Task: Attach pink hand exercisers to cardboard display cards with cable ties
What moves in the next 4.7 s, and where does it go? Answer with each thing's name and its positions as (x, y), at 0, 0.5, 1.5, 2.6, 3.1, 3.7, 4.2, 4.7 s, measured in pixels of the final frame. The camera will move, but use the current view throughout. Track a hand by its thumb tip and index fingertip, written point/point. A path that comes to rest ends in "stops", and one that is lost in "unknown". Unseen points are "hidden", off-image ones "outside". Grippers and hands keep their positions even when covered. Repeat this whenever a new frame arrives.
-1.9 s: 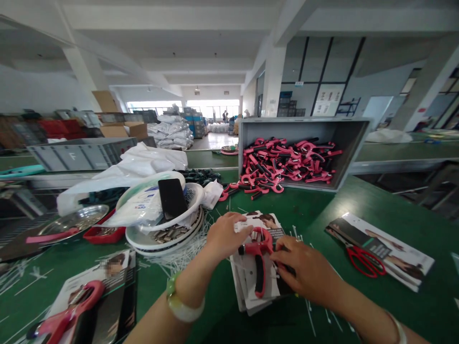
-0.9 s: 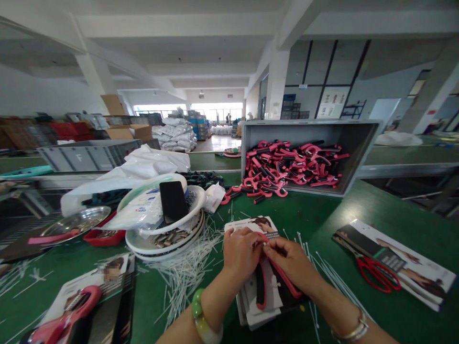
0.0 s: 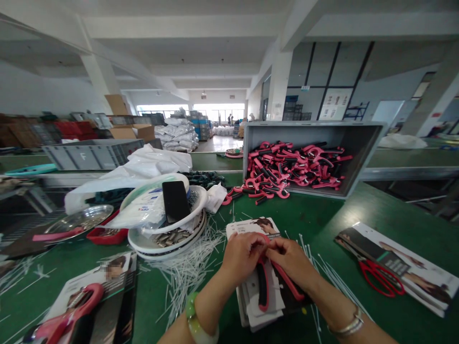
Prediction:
pink and black hand exerciser: (270, 271) (270, 280) (262, 267) (255, 263) stops
printed cardboard display card: (268, 279) (268, 279) (262, 272) (259, 266) stops
left hand: (263, 245)/(269, 247) (264, 244)/(269, 244) (264, 250)/(261, 244) (241, 274)/(248, 266) (238, 274)/(247, 266) (241, 274)/(250, 269) stops
right hand: (266, 250)/(265, 253) (261, 248)/(257, 247) (280, 279)/(272, 284) (260, 270)/(256, 253) (259, 269)/(254, 254) (253, 271)/(248, 260) stops

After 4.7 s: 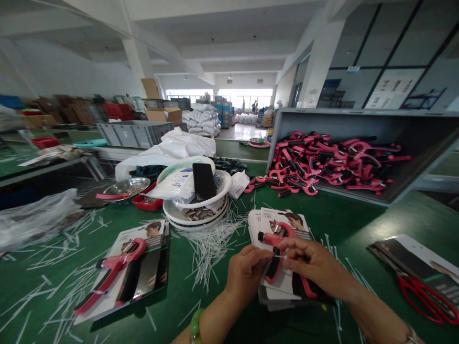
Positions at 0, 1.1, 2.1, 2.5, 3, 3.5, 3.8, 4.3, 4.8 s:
pink and black hand exerciser: (281, 248) (277, 248) (279, 245) (285, 247) (288, 248) (288, 247) (283, 250) (293, 249) (294, 249)
printed cardboard display card: (285, 254) (285, 254) (285, 254) (288, 256) (293, 257) (292, 255) (292, 261) (299, 263) (299, 264)
white cable tie: (278, 256) (277, 256) (277, 261) (279, 252) (276, 256) (286, 259) (272, 254) (288, 247) (285, 246)
red-handled scissors: (415, 290) (415, 290) (415, 290) (415, 290) (415, 290) (415, 290) (400, 286) (367, 275) (315, 257)
left hand: (264, 257)/(273, 257) (266, 256)/(273, 256) (274, 260)/(277, 260) (270, 260)/(275, 252) (267, 256)/(266, 250) (274, 250)/(268, 248) (268, 250)/(262, 246) (288, 252)/(285, 257) (289, 254)/(289, 261)
right hand: (282, 260)/(277, 251) (280, 261)/(274, 252) (282, 261)/(278, 262) (291, 245)/(289, 248) (289, 274)/(284, 282) (299, 276)/(293, 281) (393, 268)/(392, 271) (380, 284)/(365, 255) (340, 270)/(317, 255)

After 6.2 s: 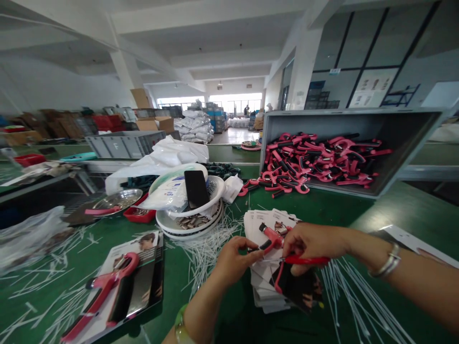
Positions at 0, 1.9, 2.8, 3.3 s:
pink and black hand exerciser: (275, 248) (108, 279) stops
printed cardboard display card: (285, 262) (118, 278) stops
red-handled scissors: (301, 260) (424, 275) stops
printed cardboard display card: hidden (283, 254) (277, 244) (276, 242)
left hand: (262, 252)/(256, 250) (269, 259)/(252, 251) (280, 259)/(264, 232) (286, 262)/(262, 227)
right hand: (294, 277)/(285, 267) (305, 239)/(307, 235) (305, 232)/(312, 235) (301, 230)/(307, 235)

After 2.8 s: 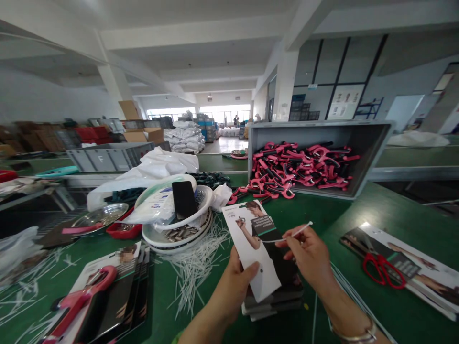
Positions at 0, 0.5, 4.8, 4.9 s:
left hand: (261, 262)/(249, 238) (266, 265)/(246, 233) (248, 241)/(249, 242) (251, 242)/(251, 243)
right hand: (283, 235)/(290, 237) (278, 233)/(285, 237) (287, 223)/(283, 207) (286, 222)/(283, 208)

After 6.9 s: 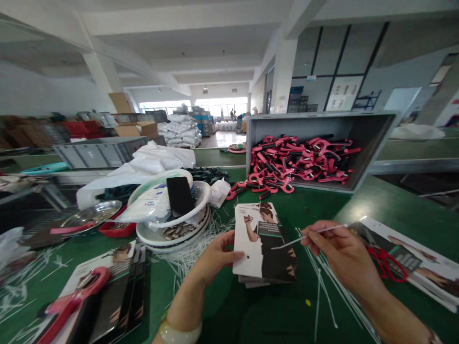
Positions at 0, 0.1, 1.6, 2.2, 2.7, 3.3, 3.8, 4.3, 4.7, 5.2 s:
printed cardboard display card: (261, 243) (261, 241) (274, 233) (283, 229) (287, 237) (269, 237) (268, 244) (273, 247) (273, 239) (274, 231)
white cable tie: (307, 236) (296, 242) (277, 212) (276, 221) (287, 241) (276, 221) (268, 222) (267, 224) (273, 218) (271, 240)
left hand: (247, 254)/(247, 233) (246, 254)/(247, 233) (254, 255)/(255, 251) (275, 228)/(274, 229) (283, 231)/(284, 236) (258, 232)/(262, 228) (258, 259)/(262, 257) (248, 253)/(256, 251) (238, 267)/(239, 249) (257, 236)/(261, 238)
right hand: (309, 233)/(309, 230) (298, 242)/(295, 238) (281, 262)/(274, 247) (294, 245)/(291, 233) (298, 244)/(294, 237) (277, 269)/(272, 254) (262, 284)/(259, 268) (265, 281)/(261, 264) (275, 273)/(273, 259) (287, 257)/(288, 245)

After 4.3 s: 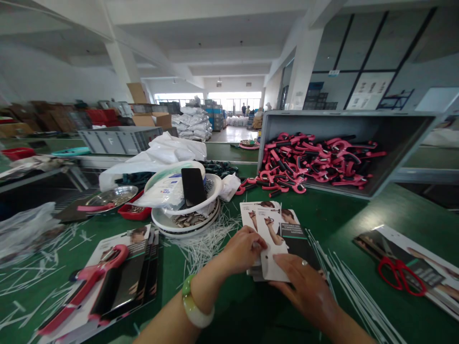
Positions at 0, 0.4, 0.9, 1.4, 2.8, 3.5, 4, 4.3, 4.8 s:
printed cardboard display card: (285, 245) (286, 237) (289, 229) (296, 231) (282, 232) (293, 228) (296, 234) (293, 231) (281, 234)
white cable tie: (280, 222) (288, 216) (288, 238) (293, 234) (285, 249) (289, 241) (298, 243) (297, 240) (284, 221)
left hand: (259, 248)/(267, 247) (251, 259)/(251, 243) (273, 232)/(276, 234) (266, 224)/(276, 224) (282, 229)/(278, 223) (275, 237)/(276, 239) (296, 245)/(289, 252) (298, 243)/(292, 249) (286, 242)/(283, 244)
right hand: (276, 276)/(272, 260) (287, 269)/(286, 257) (301, 256)/(302, 244) (310, 255)/(310, 243) (297, 266)/(296, 257) (309, 256)/(307, 246) (310, 262)/(308, 253) (309, 263)/(308, 253) (288, 270)/(287, 261)

